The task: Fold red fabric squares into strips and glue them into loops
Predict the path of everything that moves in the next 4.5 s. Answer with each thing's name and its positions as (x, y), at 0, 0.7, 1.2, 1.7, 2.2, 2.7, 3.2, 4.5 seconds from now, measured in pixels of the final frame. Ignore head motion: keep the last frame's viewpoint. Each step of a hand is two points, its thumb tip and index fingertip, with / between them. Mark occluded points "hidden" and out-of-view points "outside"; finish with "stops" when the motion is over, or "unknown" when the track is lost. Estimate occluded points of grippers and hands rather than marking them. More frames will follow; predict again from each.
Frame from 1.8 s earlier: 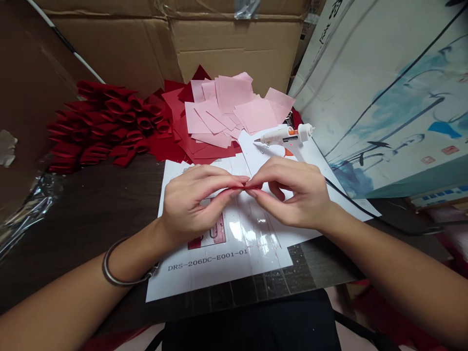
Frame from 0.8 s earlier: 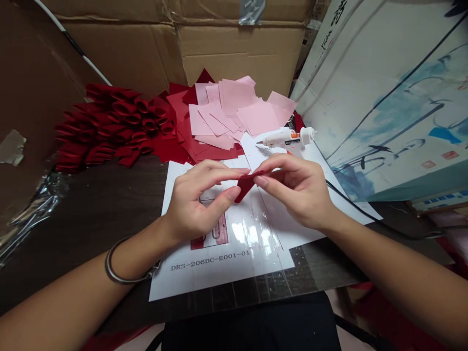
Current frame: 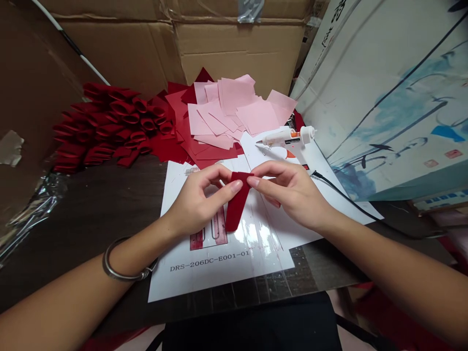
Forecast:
folded red fabric strip: (237, 200) (238, 198) (241, 197) (240, 190) (243, 192) (243, 186) (245, 195) (249, 175)
left hand: (242, 184)/(237, 189) (246, 184)/(247, 191) (244, 197)/(241, 207) (246, 192)/(243, 201) (248, 193)/(249, 200) (245, 189)/(246, 196) (246, 195)/(249, 201) (236, 171)/(238, 176)
right hand: (247, 180)/(249, 185) (253, 173)/(260, 185) (242, 187)/(259, 207) (242, 189)/(254, 209) (247, 181)/(263, 207) (244, 189)/(242, 206) (248, 183)/(268, 209) (262, 157)/(278, 187)

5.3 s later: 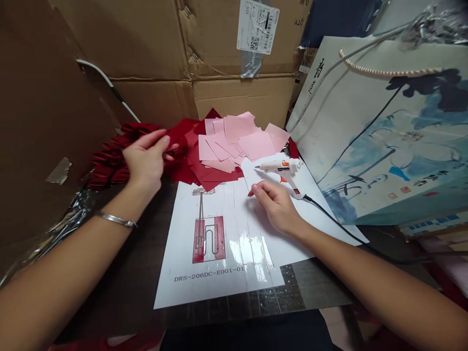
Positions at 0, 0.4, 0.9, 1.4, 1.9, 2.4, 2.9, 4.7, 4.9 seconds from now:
folded red fabric strip: (170, 151) (239, 187) (246, 198) (247, 200) (242, 205) (238, 204) (245, 205) hidden hidden
left hand: (171, 135)/(167, 130) (229, 191)/(229, 180) (251, 216)/(245, 188) (258, 223)/(249, 197) (242, 218)/(235, 195) (240, 218)/(234, 195) (244, 226)/(242, 202) (165, 98)/(143, 95) (203, 137)/(198, 130)
right hand: (254, 185)/(252, 199) (256, 185)/(249, 187) (246, 193)/(245, 198) (252, 198)/(246, 191) (254, 198)/(247, 194) (236, 238)/(239, 205) (245, 245)/(247, 204) (252, 227)/(242, 202) (251, 231)/(241, 207)

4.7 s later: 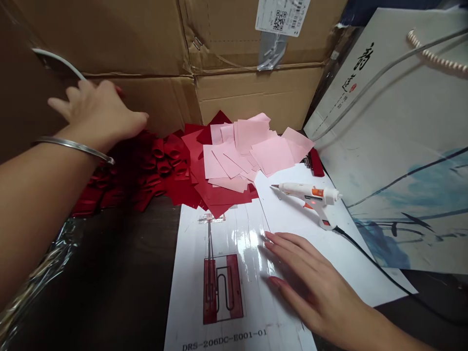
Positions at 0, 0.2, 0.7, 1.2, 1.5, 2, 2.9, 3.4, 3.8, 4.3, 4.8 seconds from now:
red fabric square: hidden hidden hidden hidden (206, 131) (274, 228) (265, 234) (276, 231) (267, 250) (262, 259) (270, 228)
left hand: (161, 100)/(132, 95) (211, 153)/(204, 141) (218, 194)/(207, 186) (213, 187)/(206, 189) (192, 137)/(189, 133) (268, 228)/(263, 228) (269, 235)/(267, 225) (242, 208)/(249, 235) (268, 246)/(271, 234) (265, 252)/(264, 218) (266, 234)/(263, 234)
right hand: (279, 279)/(266, 247) (277, 283)/(264, 252) (276, 285)/(261, 258) (278, 289)/(264, 261) (278, 290)/(264, 262) (294, 247)/(286, 214) (283, 243)/(285, 216) (300, 232)/(288, 228) (285, 243)/(280, 226) (285, 264)/(266, 264) (285, 247)/(282, 247)

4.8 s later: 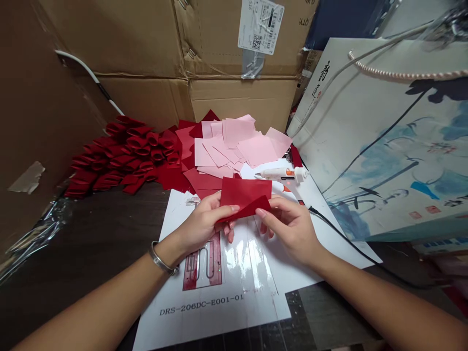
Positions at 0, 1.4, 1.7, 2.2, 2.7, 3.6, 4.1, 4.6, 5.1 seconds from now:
red fabric square: (245, 199) (244, 221) (243, 219) (244, 219) (246, 209) (249, 215) stops
left hand: (241, 203)/(240, 207) (239, 216)/(245, 199) (240, 216)/(242, 202) (238, 212)/(239, 197) (241, 200)/(231, 186) (245, 217)/(241, 213) (239, 216)/(244, 212) (241, 225)/(246, 210) (238, 226)/(246, 217)
right hand: (257, 213)/(256, 215) (250, 226)/(251, 194) (249, 226)/(246, 211) (262, 219)/(253, 211) (257, 212)/(258, 185) (260, 218)/(247, 210) (260, 218)/(248, 208) stops

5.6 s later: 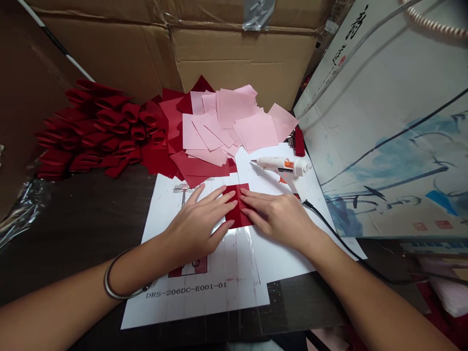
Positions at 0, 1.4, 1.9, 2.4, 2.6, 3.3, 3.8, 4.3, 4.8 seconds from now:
left hand: (228, 220)/(237, 206) (227, 221)/(237, 204) (229, 221)/(237, 203) (232, 222)/(237, 202) (232, 222)/(238, 202) (233, 221)/(233, 191) (236, 223)/(238, 195) (238, 225)/(236, 194) (234, 221)/(237, 196)
right hand: (249, 209)/(239, 198) (258, 203)/(242, 193) (250, 209)/(239, 198) (255, 204)/(242, 196) (259, 200)/(245, 191) (267, 194)/(252, 184) (254, 205)/(240, 198) (252, 213)/(243, 197) (249, 218)/(241, 197)

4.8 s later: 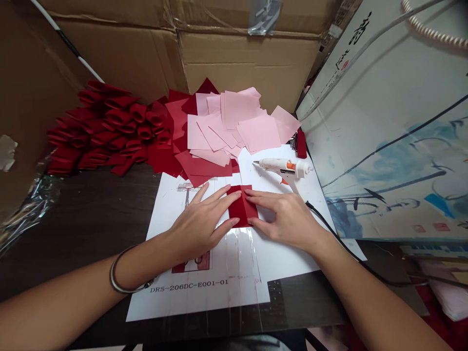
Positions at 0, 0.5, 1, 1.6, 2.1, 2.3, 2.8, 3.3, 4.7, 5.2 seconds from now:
left hand: (236, 220)/(239, 195) (236, 222)/(240, 195) (235, 220)/(240, 195) (236, 221)/(239, 195) (235, 220)/(241, 195) (235, 222)/(241, 194) (240, 231)/(243, 194) (236, 220)/(244, 195) (232, 211)/(240, 194) (232, 212)/(239, 193)
right hand: (251, 218)/(243, 197) (267, 199)/(251, 189) (253, 206)/(243, 196) (242, 222)/(236, 215) (234, 233)/(232, 219) (235, 234)/(235, 223) (237, 252)/(239, 241) (245, 235)/(236, 223) unknown

